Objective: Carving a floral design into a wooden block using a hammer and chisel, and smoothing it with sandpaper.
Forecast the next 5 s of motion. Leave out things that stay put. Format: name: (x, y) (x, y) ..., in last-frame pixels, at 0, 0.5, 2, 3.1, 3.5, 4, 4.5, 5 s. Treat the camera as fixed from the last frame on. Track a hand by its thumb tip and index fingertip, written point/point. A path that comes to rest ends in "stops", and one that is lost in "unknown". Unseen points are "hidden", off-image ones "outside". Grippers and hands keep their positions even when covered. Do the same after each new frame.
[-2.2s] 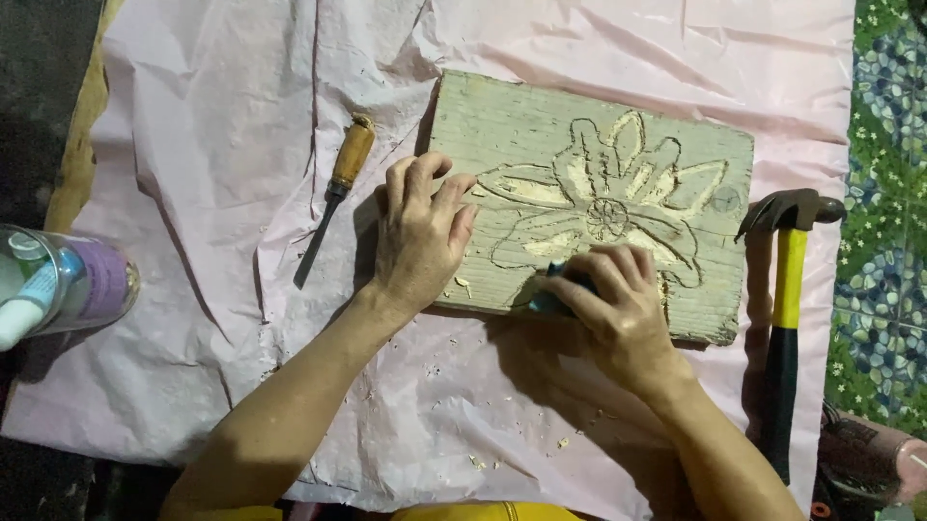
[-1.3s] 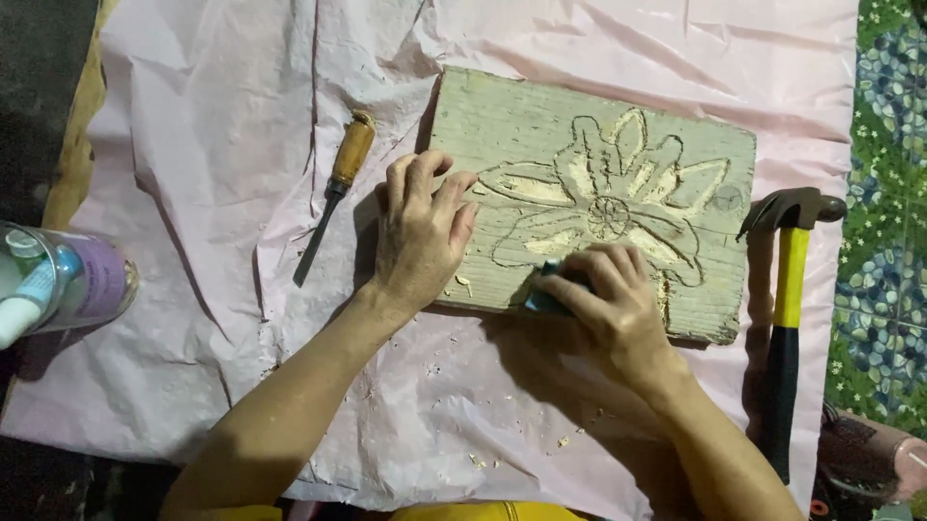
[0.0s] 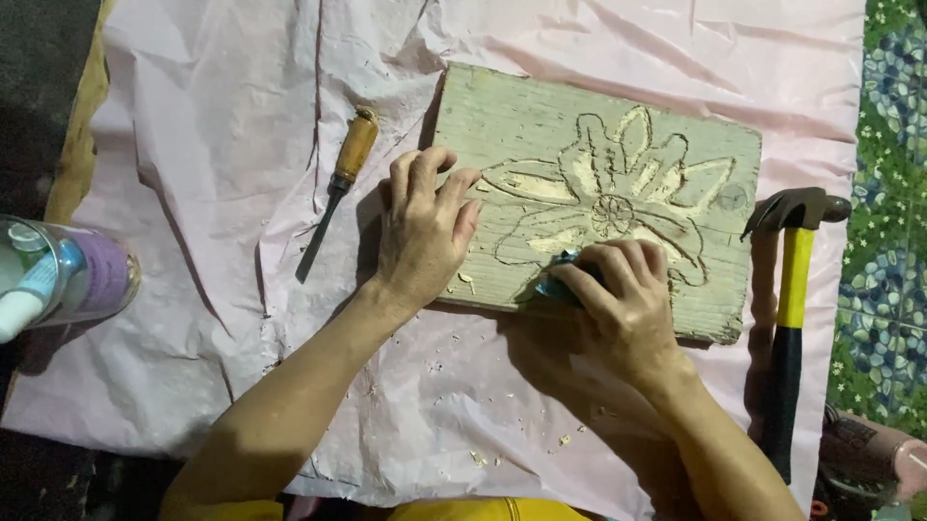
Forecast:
blue sandpaper piece: (556, 282) (550, 308) (549, 300) (526, 391) (521, 395) (521, 394) (535, 396) (535, 396)
wood-handled chisel: (339, 188) (339, 188) (339, 188) (339, 188) (339, 188) (339, 188) (339, 188) (356, 168)
yellow and black claw hammer: (789, 310) (789, 310) (789, 310) (789, 310) (789, 310) (789, 310) (781, 308) (806, 327)
left hand: (482, 200)/(477, 178) (482, 202)/(478, 179) (481, 200)/(478, 179) (536, 321)/(545, 257) (522, 319)/(532, 277) (514, 302)/(507, 294) (390, 181)/(392, 163) (360, 177)/(348, 131)
right hand: (565, 284)/(557, 269) (542, 323)/(544, 320) (545, 293)/(549, 289) (538, 397)/(534, 374) (531, 401)/(529, 373) (540, 419)/(553, 360) (756, 296)/(780, 270) (759, 297)/(811, 274)

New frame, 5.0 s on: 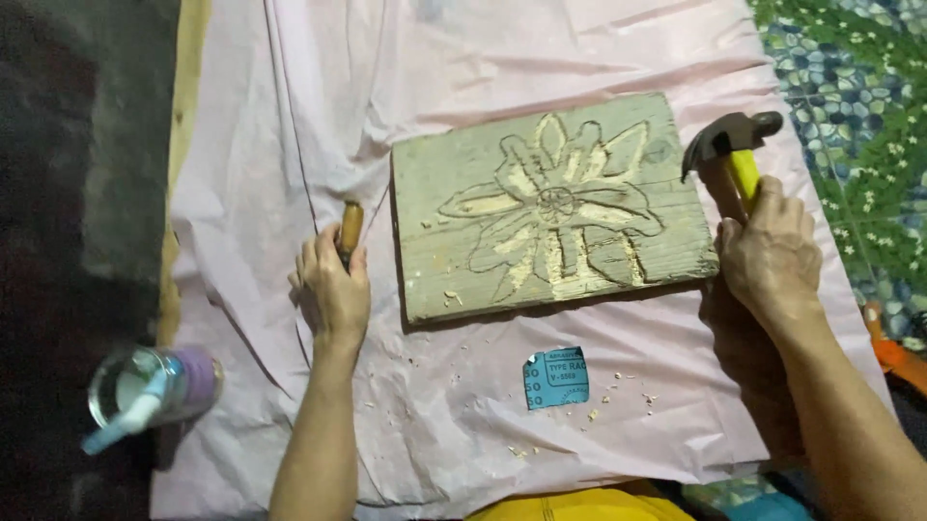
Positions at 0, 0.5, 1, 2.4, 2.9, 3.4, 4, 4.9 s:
wood-handled chisel: (346, 246) (357, 249) (378, 239) (381, 230) (380, 227) (375, 225) (372, 219) (451, 226)
yellow and black claw hammer: (763, 224) (769, 232) (765, 209) (740, 213) (736, 214) (739, 222) (760, 217) (665, 232)
left hand: (359, 254)/(340, 226) (361, 257)/(345, 228) (380, 259)/(369, 230) (389, 266)/(372, 240) (386, 265)/(371, 239) (387, 264)/(368, 239) (382, 258)/(365, 235) (503, 235)/(495, 211)
right hand: (729, 219)/(765, 181) (734, 223)/(774, 186) (730, 220)/(768, 173) (728, 243)/(755, 185) (726, 246)/(752, 190) (729, 254)/(757, 199) (761, 234)/(774, 205) (672, 178)/(651, 186)

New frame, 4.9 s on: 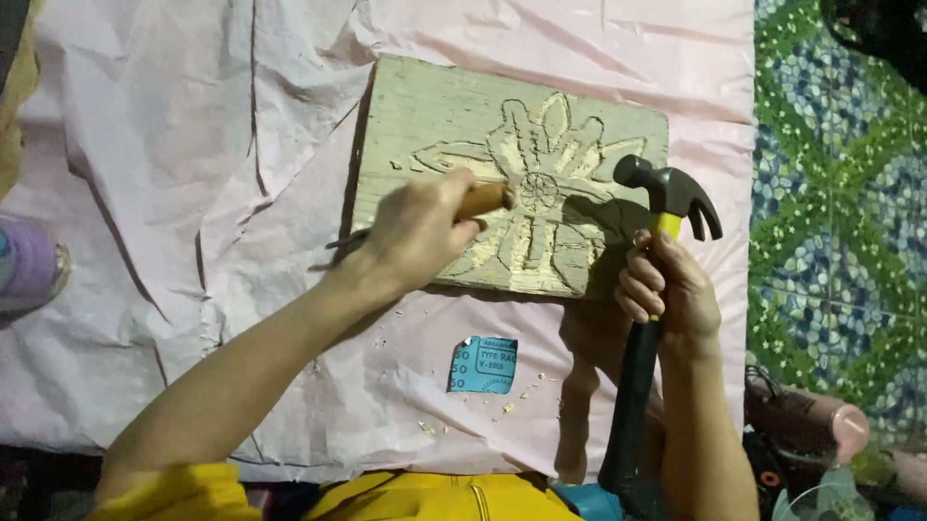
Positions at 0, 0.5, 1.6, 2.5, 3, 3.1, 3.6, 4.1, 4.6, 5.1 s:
wood-handled chisel: (435, 217) (449, 178) (608, 51) (562, 177) (555, 181) (555, 181) (526, 136) (513, 127) stops
yellow and black claw hammer: (649, 297) (667, 306) (675, 311) stops
left hand: (473, 228)/(474, 195) (484, 187)/(472, 158) (652, 59)/(645, 64) (624, 149)/(614, 148) (605, 108)/(608, 151) (606, 109)/(607, 148) (563, 50)/(571, 87) (544, 37)/(559, 75) stops
right hand: (668, 236)/(646, 236) (684, 244)/(662, 248) (713, 242)/(679, 263) (715, 241)/(676, 261) (714, 239)/(674, 259) (716, 240)/(674, 260) stops

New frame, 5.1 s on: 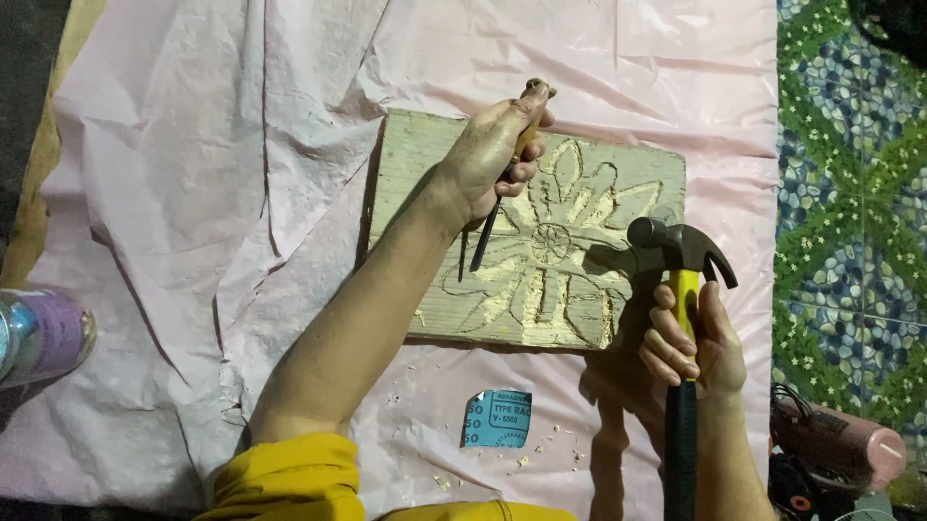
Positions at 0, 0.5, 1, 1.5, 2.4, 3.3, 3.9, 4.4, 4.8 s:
wood-handled chisel: (507, 174) (508, 176) (508, 176) (544, 189) (558, 192) (554, 219) (550, 225) (548, 224) (543, 215)
yellow and black claw hammer: (684, 353) (683, 353) (683, 354) (677, 354) (777, 228) (763, 236) (765, 238) (760, 241) (746, 249)
left hand: (535, 89)/(547, 125) (539, 93)/(549, 126) (540, 93)/(551, 129) (590, 116)/(595, 141) (605, 157)/(619, 143) (612, 189)/(622, 173) (599, 199)/(601, 188) (597, 188)/(590, 184) (586, 181)/(588, 179)
right hand: (716, 282)/(672, 300) (715, 281)/(672, 300) (716, 282)/(672, 302) (720, 279)/(678, 293) (795, 174)/(779, 166) (787, 181)/(760, 174) (788, 183)/(763, 178) (780, 182)/(758, 176) (764, 197)/(743, 190)

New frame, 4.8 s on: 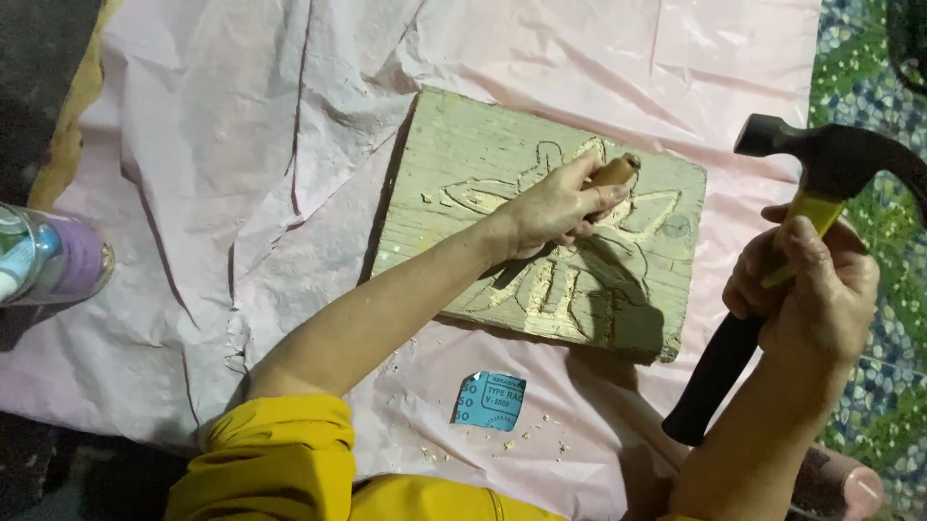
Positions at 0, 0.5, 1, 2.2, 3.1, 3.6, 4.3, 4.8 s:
wood-handled chisel: (572, 217) (570, 217) (570, 221) (593, 206) (598, 214) (595, 217) (579, 210) (590, 216)
yellow and black claw hammer: (775, 272) (762, 273) (710, 281) (750, 287) (752, 296) (755, 283) (734, 287) (730, 282)
left hand: (621, 189)/(621, 187) (621, 187)/(622, 192) (620, 202)/(611, 209) (632, 200)/(627, 209) (643, 211)/(633, 218) (633, 224)/(635, 224) (632, 195)/(624, 202) (638, 212)/(624, 217)
right hand: (801, 223)/(778, 214) (784, 222)/(764, 213) (708, 227)/(698, 221) (757, 245)/(742, 234) (760, 247)/(748, 243) (757, 240)/(749, 235) (736, 235)/(724, 237) (728, 225)/(724, 233)

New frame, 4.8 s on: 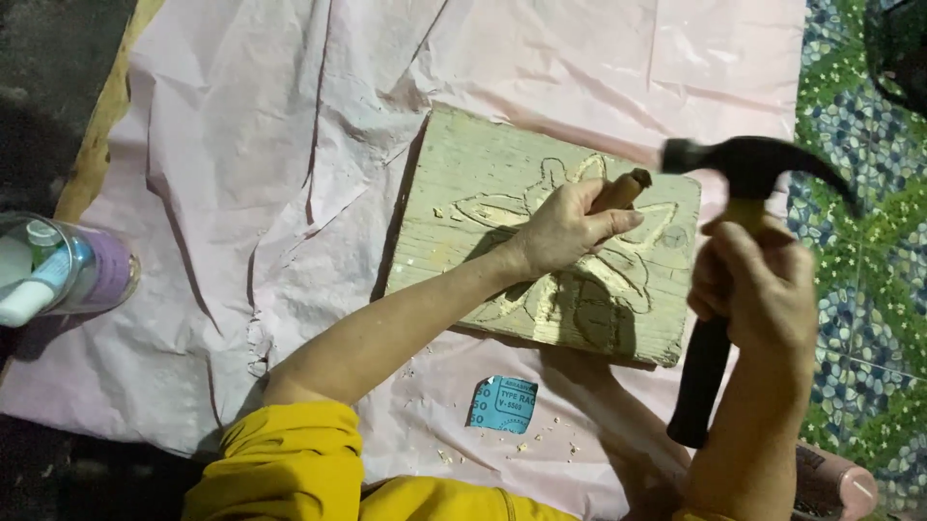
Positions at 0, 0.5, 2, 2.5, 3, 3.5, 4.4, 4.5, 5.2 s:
yellow and black claw hammer: (724, 282) (715, 285) (732, 293) (730, 293) (738, 292) (719, 306) (718, 277) (727, 260) (716, 288)
left hand: (636, 218)/(623, 222) (639, 223)/(622, 227) (646, 224)/(628, 228) (643, 216)/(644, 223) (636, 224)/(636, 233) (630, 226)/(620, 241) (612, 211)/(610, 217) (616, 216)/(612, 225) (616, 221)/(606, 232)
right hand: (721, 229)/(717, 236) (707, 231)/(713, 235) (733, 239)/(728, 250) (725, 244)/(727, 251) (733, 245)/(743, 249) (707, 258)/(714, 268) (707, 230)/(703, 228) (710, 211)/(717, 213) (698, 235)/(694, 242)

